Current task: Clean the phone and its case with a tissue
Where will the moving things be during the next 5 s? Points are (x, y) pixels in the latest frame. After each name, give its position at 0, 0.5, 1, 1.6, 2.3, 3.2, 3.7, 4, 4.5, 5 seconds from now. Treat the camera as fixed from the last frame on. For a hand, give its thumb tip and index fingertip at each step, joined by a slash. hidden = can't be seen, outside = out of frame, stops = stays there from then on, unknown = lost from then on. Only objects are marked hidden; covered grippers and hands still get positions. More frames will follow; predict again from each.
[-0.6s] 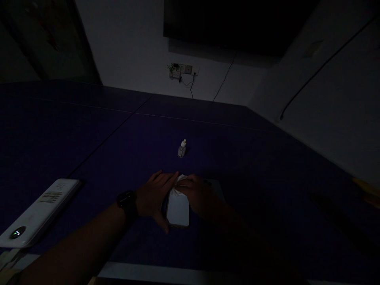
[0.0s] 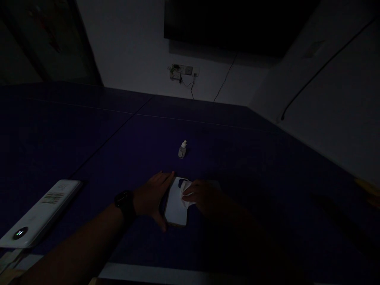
crumpled white tissue: (186, 195) (186, 193) (186, 195) (185, 193) (178, 182) (175, 185) (177, 189) (174, 191) (177, 184) (177, 185)
left hand: (167, 236)/(178, 174) (163, 230)/(176, 175) (165, 230)/(177, 176) (166, 230)/(178, 177) (166, 228)/(178, 177) (167, 226)/(177, 176) stops
right hand: (194, 201)/(182, 204) (193, 199)/(180, 202) (190, 202)/(180, 204) (189, 202)/(179, 203) (186, 198)/(172, 188) (186, 198)/(171, 191) (183, 199)/(171, 198) (183, 200)/(170, 198) (185, 196)/(172, 192) (185, 197)/(172, 193)

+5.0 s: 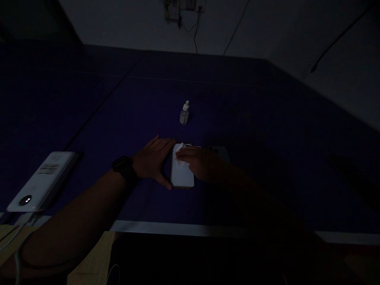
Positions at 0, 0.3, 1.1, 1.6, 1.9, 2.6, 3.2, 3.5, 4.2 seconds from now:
crumpled white tissue: (180, 153) (183, 151) (184, 155) (180, 158) (181, 150) (185, 142) stops
left hand: (173, 189)/(178, 143) (173, 189)/(179, 143) (172, 189)/(179, 143) (173, 188)/(178, 143) (173, 188)/(179, 142) (179, 179)/(182, 132) (179, 175)/(181, 129) (180, 175)/(184, 128) (182, 177)/(183, 129)
right hand: (189, 164)/(174, 161) (189, 161)/(175, 159) (187, 161)/(176, 160) (187, 164)/(174, 163) (189, 159)/(174, 156) (193, 153)/(177, 148) (194, 149)/(179, 146) stops

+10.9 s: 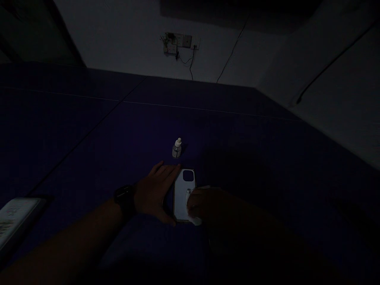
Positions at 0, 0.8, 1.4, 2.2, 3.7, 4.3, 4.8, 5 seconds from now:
white phone case: (185, 195) (175, 203) (170, 204) stops
crumpled white tissue: hidden (189, 216) (189, 213) (188, 204) (184, 203) (180, 210) (179, 214) (178, 209)
left hand: (175, 229)/(184, 165) (166, 219)/(181, 172) (156, 225)/(161, 189) (156, 227)/(157, 191) stops

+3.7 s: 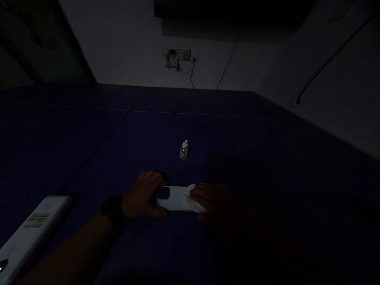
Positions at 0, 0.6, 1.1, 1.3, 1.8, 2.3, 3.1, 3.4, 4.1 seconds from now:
crumpled white tissue: (194, 199) (191, 204) (190, 208) (190, 203) (189, 200) (191, 199) (185, 197) (186, 196) (187, 204)
right hand: (198, 221)/(189, 202) (197, 238)/(184, 205) (197, 242)/(182, 209) (196, 236)/(182, 203) (195, 220)/(184, 199) (199, 226)/(185, 202) (189, 224)/(179, 198) (191, 220)/(181, 200) (188, 234)/(177, 212)

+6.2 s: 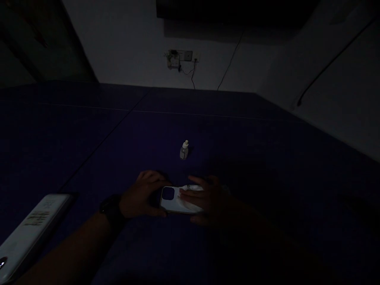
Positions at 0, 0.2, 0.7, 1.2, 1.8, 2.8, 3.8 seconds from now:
crumpled white tissue: (188, 196) (187, 196) (197, 194) (200, 193) (200, 193) (202, 213) (205, 202)
right hand: (191, 221)/(179, 195) (190, 215)/(180, 197) (193, 218)/(187, 197) (194, 209)/(192, 201) (194, 207)/(192, 200) (204, 231)/(200, 220) (205, 219)/(202, 217)

